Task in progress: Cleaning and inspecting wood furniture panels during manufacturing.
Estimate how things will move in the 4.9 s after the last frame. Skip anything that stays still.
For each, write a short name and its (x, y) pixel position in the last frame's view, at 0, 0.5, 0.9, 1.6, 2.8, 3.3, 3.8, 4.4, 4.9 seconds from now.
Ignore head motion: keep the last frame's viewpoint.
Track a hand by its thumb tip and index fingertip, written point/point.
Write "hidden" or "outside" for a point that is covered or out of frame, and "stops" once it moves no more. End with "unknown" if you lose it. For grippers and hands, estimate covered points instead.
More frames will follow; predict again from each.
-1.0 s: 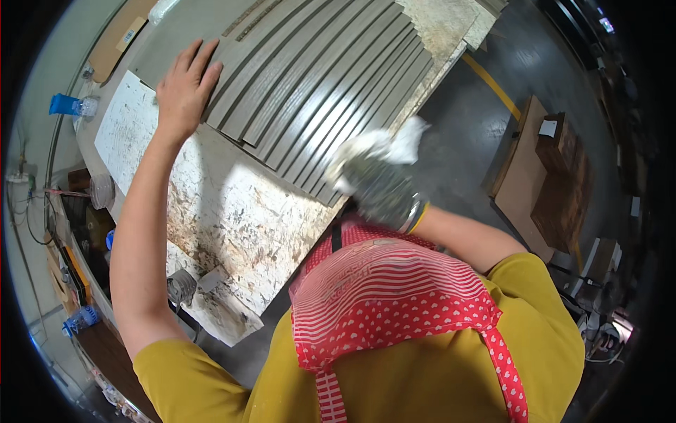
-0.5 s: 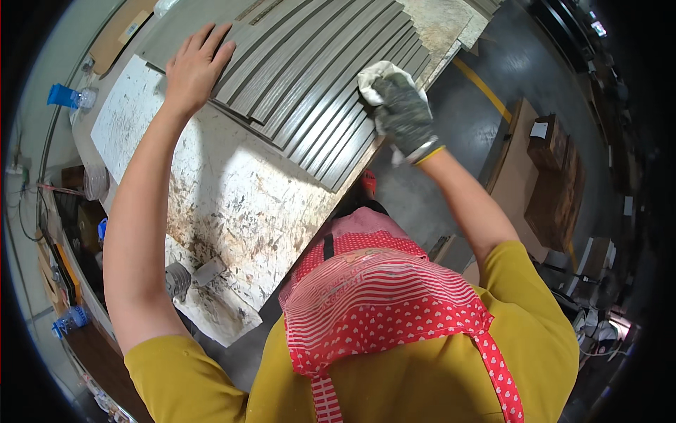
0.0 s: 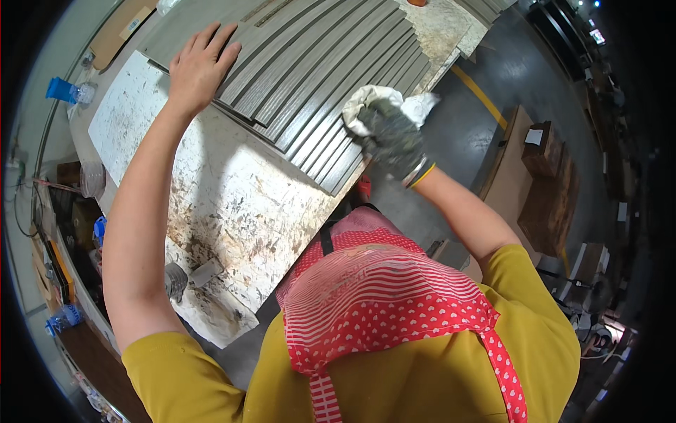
white cleaning rag: (380, 106) (347, 143) (363, 104) (425, 39) (414, 54) (416, 74) (368, 127) (463, 46) (425, 21)
left hand: (233, 49)/(230, 26) (240, 43)/(237, 20) (230, 50)/(225, 27) (222, 58)/(220, 33) unknown
right hand: (368, 116)/(351, 116) (349, 144)/(330, 141) (342, 130)/(332, 116) (411, 50)/(409, 49) (414, 51)/(413, 38) (432, 63)/(419, 56) (346, 161)/(339, 149) (464, 33)/(463, 24) outside

